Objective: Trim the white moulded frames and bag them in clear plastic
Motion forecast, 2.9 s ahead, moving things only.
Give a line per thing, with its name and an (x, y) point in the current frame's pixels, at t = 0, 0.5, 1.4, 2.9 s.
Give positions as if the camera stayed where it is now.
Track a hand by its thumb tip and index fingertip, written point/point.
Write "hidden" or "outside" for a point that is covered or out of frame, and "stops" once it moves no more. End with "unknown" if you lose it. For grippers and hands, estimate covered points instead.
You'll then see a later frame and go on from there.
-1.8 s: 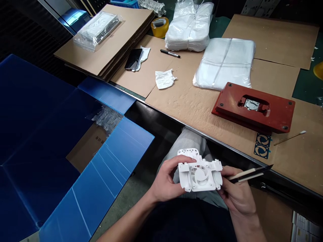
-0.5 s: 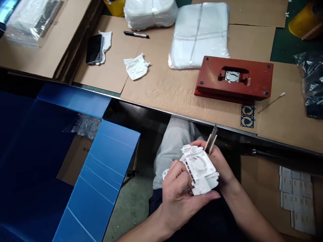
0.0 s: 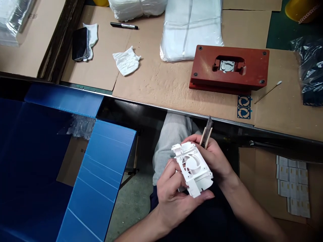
white moulded plastic frame: (193, 168) (193, 169) (193, 168) (177, 173)
left hand: (217, 200)/(201, 180) (218, 202)/(202, 179) (216, 199)/(200, 181) (158, 153)/(172, 145)

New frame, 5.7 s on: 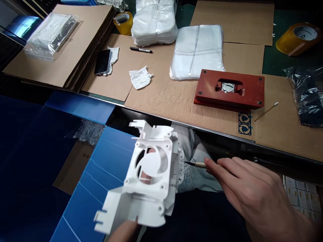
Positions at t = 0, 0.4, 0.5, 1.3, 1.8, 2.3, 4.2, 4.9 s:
white moulded plastic frame: hidden (153, 153) (156, 149) (162, 149) (185, 157) (186, 162) (140, 148) (141, 148)
craft knife with cream handle: (201, 165) (200, 164) (201, 163) (211, 155) (206, 159) (199, 165) (198, 157) (198, 157)
right hand: (224, 172)/(206, 160) (222, 170)/(205, 160) (221, 170)/(205, 161) (217, 157)/(211, 150) (204, 180)/(186, 177) (204, 223)/(185, 195) (187, 165)/(190, 146) (188, 164)/(190, 147)

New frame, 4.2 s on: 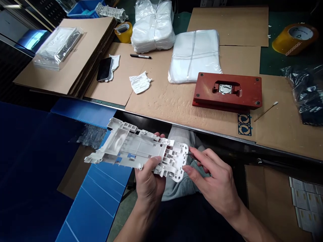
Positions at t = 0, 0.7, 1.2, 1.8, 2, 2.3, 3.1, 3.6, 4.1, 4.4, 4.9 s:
white moulded plastic frame: (139, 151) (140, 151) (139, 152) (140, 147) (166, 157) (183, 188) (185, 202) (189, 199) (174, 188) (166, 182) (165, 181)
craft knife with cream handle: (196, 159) (196, 159) (205, 153) (214, 147) (217, 146) (231, 140) (235, 130) (201, 153) (222, 141) (223, 142) (218, 149)
left hand: (161, 154)/(147, 135) (162, 154)/(147, 135) (161, 156)/(144, 137) (161, 152)/(148, 134) (158, 154)/(165, 139) (158, 162)/(190, 166) (158, 169)/(200, 192) (165, 169)/(197, 184) unknown
right hand: (185, 167)/(188, 148) (186, 167)/(188, 149) (181, 178)/(187, 152) (194, 176)/(189, 163) (218, 150)/(212, 140) (213, 154)/(205, 138) (202, 169)/(198, 151) (193, 161)/(193, 155) (210, 137)/(210, 145) (208, 141)/(207, 140) (202, 146)/(202, 142)

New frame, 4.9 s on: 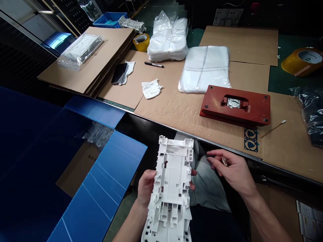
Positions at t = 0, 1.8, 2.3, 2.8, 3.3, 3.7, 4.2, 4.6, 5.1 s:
white moulded plastic frame: (172, 188) (201, 187) (198, 186) (194, 183) (202, 192) (203, 193) (204, 194) (206, 196) (208, 197)
craft knife with cream handle: (224, 161) hidden (277, 215) (303, 239) (257, 201) (240, 195) (236, 196) (229, 193) (228, 194)
metal plate with yellow strips: hidden hidden (272, 205) (286, 213) (229, 197) (210, 188) (205, 185) (207, 186) (208, 188)
left hand: (158, 172)/(190, 168) (184, 175)/(206, 156) (184, 173)/(207, 158) (181, 173)/(202, 162) (191, 183)/(205, 177) (196, 186)/(203, 174) (192, 183)/(208, 178) (192, 184)/(212, 181) (195, 186)/(213, 181)

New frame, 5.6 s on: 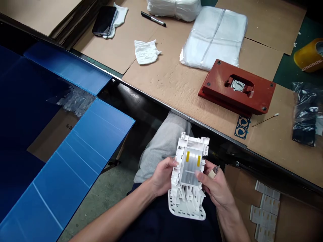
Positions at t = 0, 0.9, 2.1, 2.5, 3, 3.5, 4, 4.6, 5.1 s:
white moulded plastic frame: (189, 175) (185, 183) (185, 182) (183, 181) (188, 182) (183, 182) (184, 182) (185, 182) (183, 184)
craft knife with cream handle: (212, 173) (202, 192) (203, 189) (196, 190) (201, 193) (198, 193) (200, 192) (203, 192) (198, 195)
metal plate with yellow strips: (192, 167) (187, 175) (187, 174) (184, 175) (188, 176) (185, 176) (186, 174) (186, 176) (183, 180)
left hand: (179, 163)/(196, 160) (195, 199)/(188, 166) (196, 199)/(188, 164) (190, 201)/(183, 167) (196, 203)/(188, 168) (190, 202)/(185, 169) (193, 200)/(186, 167) (192, 196)/(179, 156) (191, 199)/(184, 170)
right hand: (196, 172)/(190, 159) (187, 187)/(186, 171) (189, 187)/(187, 170) (184, 187)/(184, 173) (189, 189)/(188, 174) (186, 189)/(185, 177) (187, 186)/(186, 172) (186, 185)/(185, 171) (186, 191)/(186, 177)

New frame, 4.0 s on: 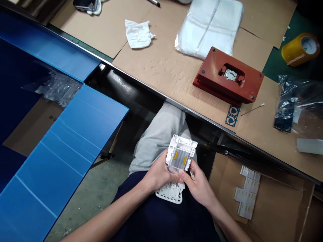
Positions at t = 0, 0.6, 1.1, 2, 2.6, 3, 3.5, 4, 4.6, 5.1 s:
white moulded plastic frame: (178, 167) (178, 165) (176, 168) (174, 164) (176, 168) (172, 158) (170, 151) (168, 134) (167, 140) (167, 139)
craft knife with cream handle: (192, 174) (195, 173) (190, 177) (192, 169) (199, 158) (238, 137) (245, 118) (246, 144) (201, 152) (200, 151)
metal plate with yellow strips: (179, 159) (179, 161) (176, 165) (175, 157) (178, 159) (173, 151) (170, 145) hidden hidden hidden
black square fan gasket: (231, 121) (231, 121) (231, 121) (231, 121) (231, 121) (231, 121) (230, 115) (226, 126) (169, 140) (170, 140)
left hand: (185, 181)/(179, 153) (184, 177)/(173, 143) (183, 180)/(177, 156) (183, 175)/(176, 151) (185, 173)/(178, 152) (181, 145)/(176, 138) (177, 137)/(174, 133) (177, 138)/(167, 133) (174, 143)/(163, 136) (171, 144)/(162, 138)
right hand: (180, 170)/(179, 158) (179, 168)/(178, 157) (179, 174)/(179, 162) (179, 165)/(177, 152) (186, 154)/(182, 145) (222, 129)/(216, 124) (236, 113)/(234, 113) (229, 127)/(231, 125) (180, 143)/(188, 127) (179, 141)/(186, 127)

